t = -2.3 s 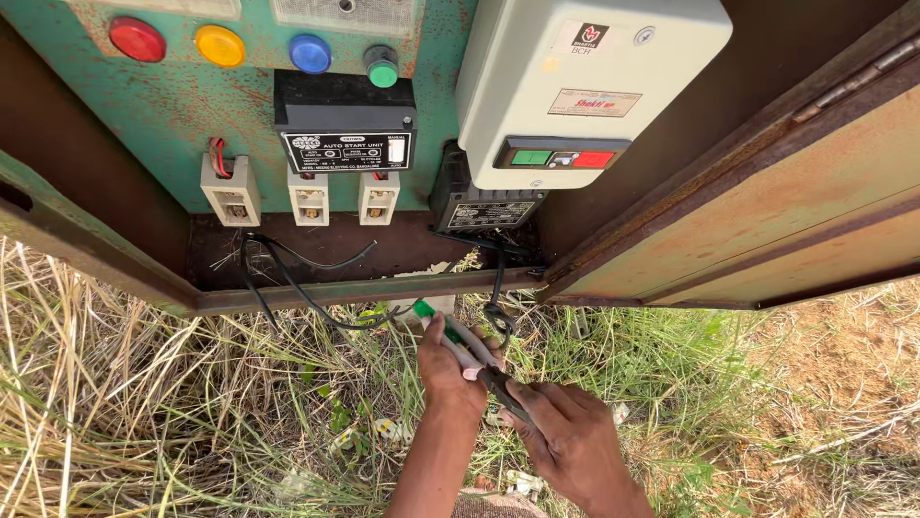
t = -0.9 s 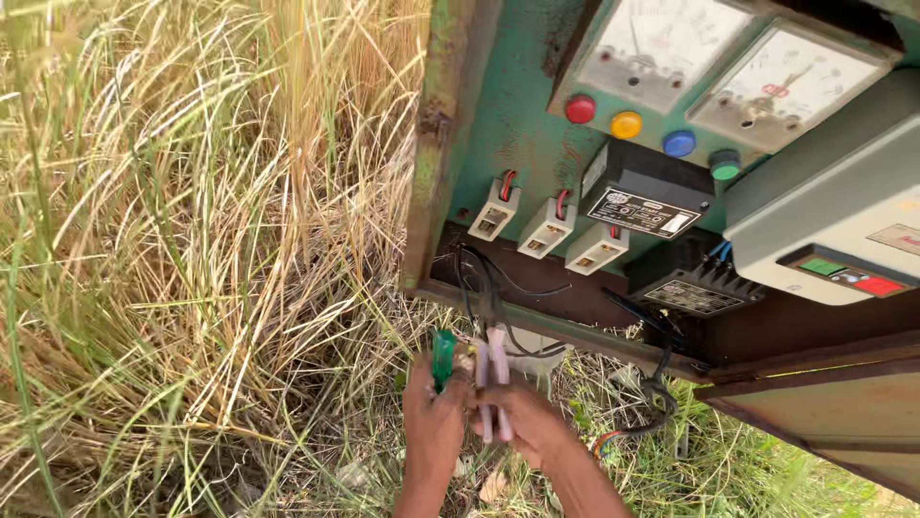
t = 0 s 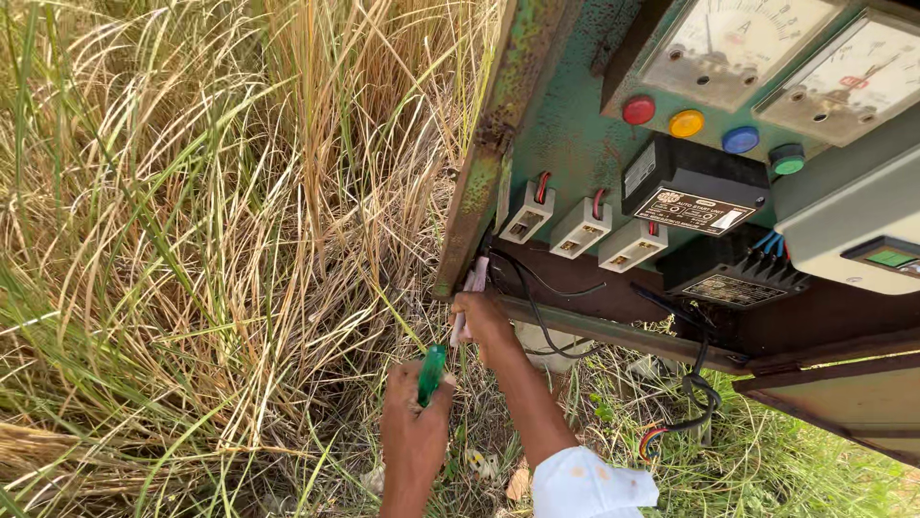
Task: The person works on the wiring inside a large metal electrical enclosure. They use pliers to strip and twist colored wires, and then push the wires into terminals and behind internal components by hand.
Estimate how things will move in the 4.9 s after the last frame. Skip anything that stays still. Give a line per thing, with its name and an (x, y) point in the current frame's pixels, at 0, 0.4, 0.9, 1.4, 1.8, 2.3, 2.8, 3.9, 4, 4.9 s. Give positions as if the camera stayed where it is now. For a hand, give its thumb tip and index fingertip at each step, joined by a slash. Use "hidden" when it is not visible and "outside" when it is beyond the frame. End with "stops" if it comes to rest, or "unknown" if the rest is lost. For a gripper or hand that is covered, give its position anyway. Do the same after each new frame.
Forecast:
pliers with pink handles: (473, 289) (488, 277) (480, 264) (479, 266) (486, 270) (482, 272) (481, 266) (482, 264) (479, 264) (476, 274)
green-handled screwdriver: (428, 386) (477, 328) (456, 325) (446, 318) (463, 317) (464, 317) (444, 326) (448, 329) (444, 331) (450, 318)
left hand: (449, 380)/(436, 367) (478, 339)/(462, 299) (470, 331)/(462, 308) (459, 330)/(455, 293) (474, 324)/(454, 289) (477, 337)/(448, 292) (467, 332)/(465, 321) (461, 329)/(468, 321) stops
right hand: (457, 302)/(452, 309) (488, 285)/(470, 280) (471, 286)/(470, 288) (467, 287)/(484, 290) (474, 283)/(466, 287) (469, 285)/(459, 290) (463, 290)/(490, 286) (460, 294)/(469, 297) (459, 289)/(480, 281) (457, 289)/(455, 298)

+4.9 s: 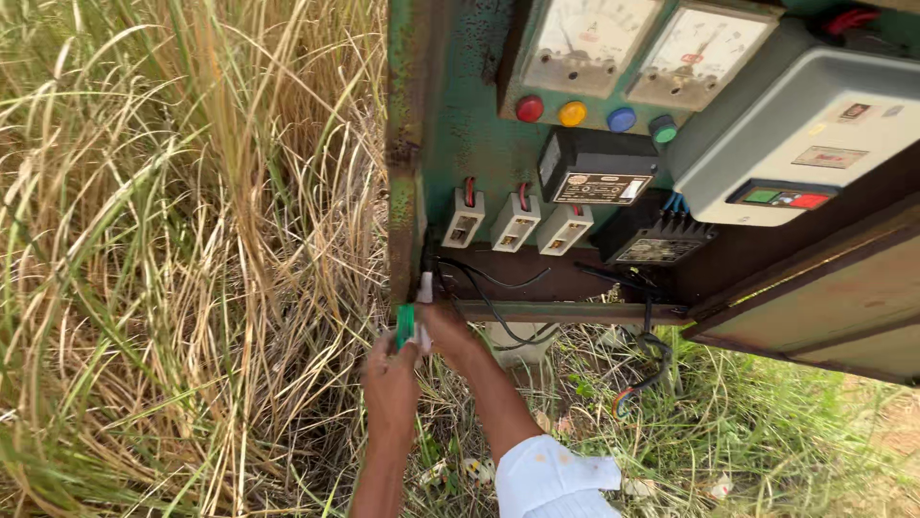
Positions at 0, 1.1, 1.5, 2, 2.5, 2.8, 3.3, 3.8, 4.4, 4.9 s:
pliers with pink handles: (425, 291) (693, 387) (707, 421) (711, 381) (711, 387) (744, 392) (724, 389) (683, 395) (689, 391) (669, 388)
green-handled screwdriver: (404, 337) (636, 289) (647, 291) (664, 294) stops
black cable with red, yellow and blue wires: (654, 351) (654, 351) (651, 337) (646, 319) (664, 328) (676, 351) (675, 329) (654, 324) (646, 341) (640, 346)
left hand: (414, 344)/(420, 337) (634, 319)/(620, 299) (644, 299)/(637, 283) (630, 372)/(651, 354) (658, 348)/(671, 342) (658, 414)/(666, 410) (660, 350)/(666, 345) (635, 337)/(642, 328) (625, 335)/(626, 342) (631, 346)/(625, 365)
right hand: (411, 310)/(411, 318) (691, 405)/(682, 387) (707, 448)/(688, 424) (713, 424)/(697, 384) (705, 431)/(691, 399) (723, 426)/(717, 390) (712, 424)/(702, 389) (687, 440)/(673, 393) (701, 447)/(686, 384) (684, 435)/(666, 367)

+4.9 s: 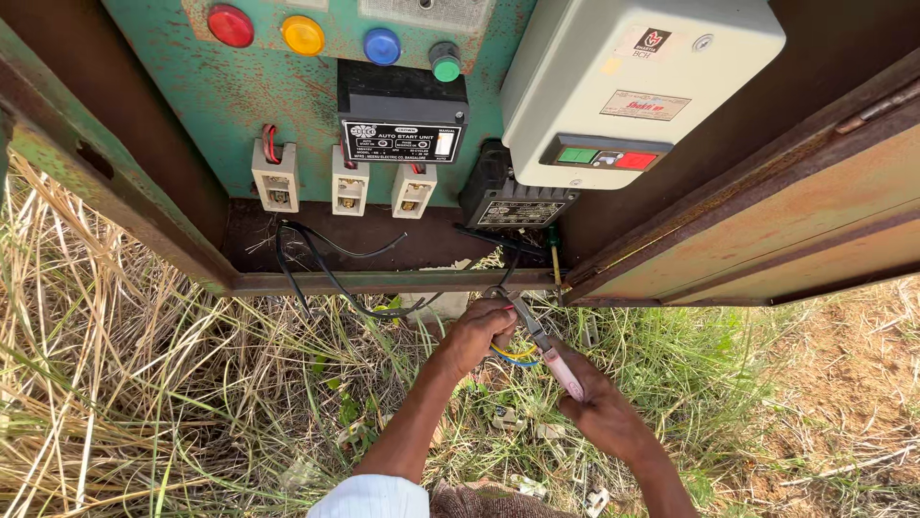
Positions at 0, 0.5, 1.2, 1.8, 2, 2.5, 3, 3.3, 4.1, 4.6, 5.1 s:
pliers with pink handles: (551, 355) (582, 345) (581, 352) (571, 358) (562, 366) (558, 364) (569, 362) (562, 376) (580, 334) (613, 368) (625, 339)
black cable with red, yellow and blue wires: (506, 314) (514, 317) (534, 323) (528, 316) (511, 306) (521, 309) (527, 325) (515, 316) (532, 297) (530, 313) (530, 319)
left hand: (512, 312)/(507, 332) (524, 322)/(531, 318) (543, 330)/(554, 334) (544, 330)/(552, 335) (533, 336)/(541, 329) (534, 335)/(541, 328) (537, 328)/(545, 332) (532, 342)/(539, 344) (515, 294)/(525, 304) (515, 315)/(519, 313) (505, 317)/(510, 315)
right hand: (560, 405)/(550, 332) (595, 375)/(607, 346) (594, 386)/(607, 327) (579, 387)/(580, 357) (565, 400)/(556, 377) (563, 409)/(555, 380) (578, 390)/(579, 344) (567, 416)/(562, 387) (578, 382)/(579, 345) (569, 384)/(576, 364) (576, 341)/(591, 328)

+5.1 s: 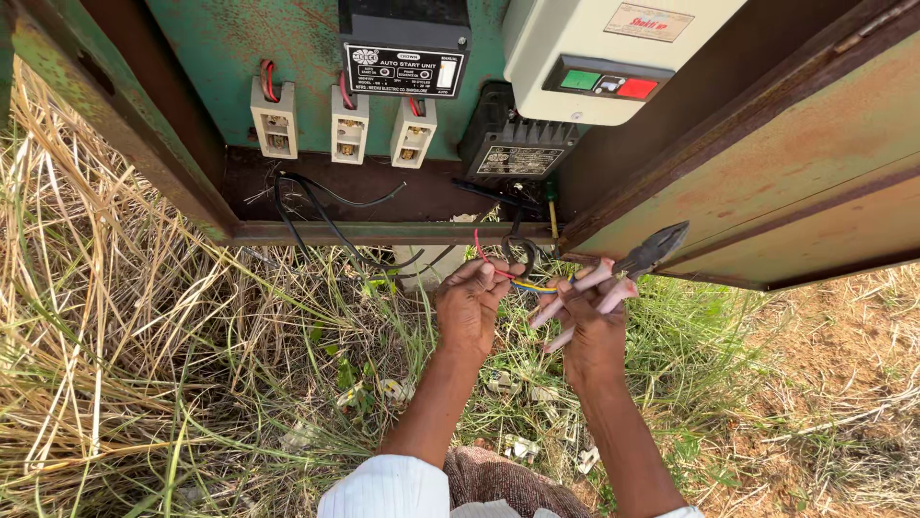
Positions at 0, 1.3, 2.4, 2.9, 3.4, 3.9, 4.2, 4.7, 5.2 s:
pliers with pink handles: (609, 285) (542, 339) (539, 343) (526, 329) (526, 331) (506, 360) (520, 380) (546, 371) (560, 423)
black cable with red, yellow and blue wires: (517, 266) (521, 234) (513, 234) (512, 231) (514, 233) (499, 237) (499, 251) (526, 242) (516, 259)
left hand: (493, 268)/(498, 266) (507, 240)/(522, 241) (502, 245)/(503, 237) (491, 254)/(496, 245) (491, 259)/(493, 248) (462, 231)/(473, 234) (464, 232)/(469, 235) (479, 189)/(487, 195) (483, 207)/(490, 220)
right hand: (562, 288)/(577, 276) (538, 366)/(523, 348) (541, 368)/(514, 343) (544, 359)/(485, 342) (536, 361)/(492, 343) (497, 388)/(486, 383) (524, 413)/(538, 387) (559, 424)/(574, 397) (580, 460)/(583, 426)

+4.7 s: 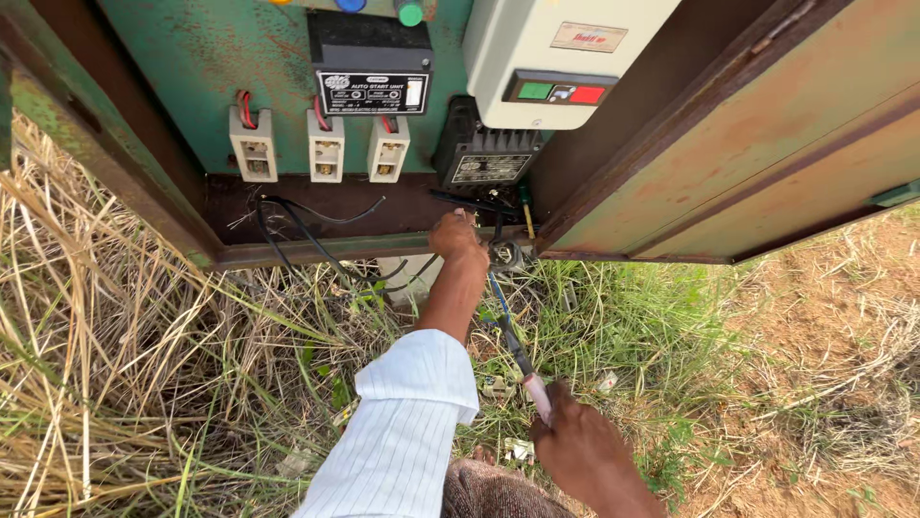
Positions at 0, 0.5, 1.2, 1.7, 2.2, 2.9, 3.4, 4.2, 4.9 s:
pliers with pink handles: (529, 377) (549, 423) (535, 313) (464, 246) (439, 228) stops
black cable with red, yellow and blue wires: (502, 255) (492, 272) (484, 278) (498, 253) (504, 286) (519, 290) (517, 291) (511, 285) (511, 294)
left hand: (453, 208)/(461, 213) (457, 225)/(465, 236) (424, 278)/(454, 288) (511, 321)/(508, 305) (512, 335)/(515, 332) (502, 294)/(509, 258) (521, 283)/(526, 285) (505, 291)/(517, 274) (503, 312)/(498, 276)
right hand: (545, 427)/(557, 399) (569, 460)/(570, 428) (522, 341)/(525, 320) (463, 272)/(477, 259) (432, 252)/(450, 232) (533, 292)/(515, 297) (526, 296)/(514, 306) (514, 291)/(515, 298) (519, 291)/(524, 293)

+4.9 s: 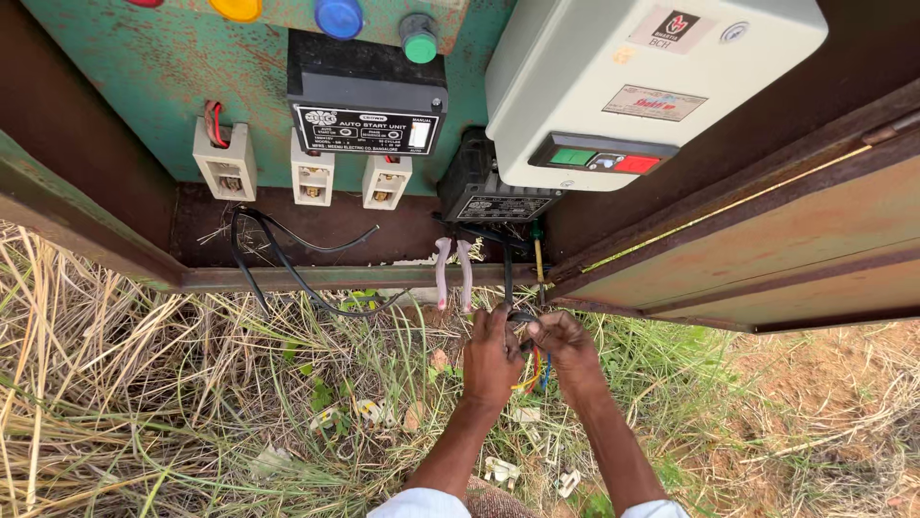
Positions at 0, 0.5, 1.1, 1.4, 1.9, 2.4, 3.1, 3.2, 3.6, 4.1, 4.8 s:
black cable with red, yellow and blue wires: (520, 327) (512, 329) (532, 326) (525, 343) (538, 352) (568, 327) (558, 315) (548, 310) (542, 293) (547, 303) (559, 276)
left hand: (509, 346)/(507, 305) (506, 333)/(503, 319) (522, 354)/(529, 337) (513, 398)/(522, 373) (527, 433)/(546, 421) (505, 404)/(519, 368) (485, 283)/(473, 265) (487, 283)/(475, 266) (501, 283)/(490, 267) (506, 280)/(497, 264) (481, 295)/(475, 282)
right hand: (530, 325)/(535, 327) (523, 335)/(525, 337) (537, 318)/(534, 330) (522, 333)/(524, 341) (552, 295)/(520, 300) (574, 262)/(556, 265) (550, 310)/(553, 301) (545, 308)/(547, 296) (541, 298)/(543, 287) (551, 310)/(556, 303) (564, 299)/(573, 272)

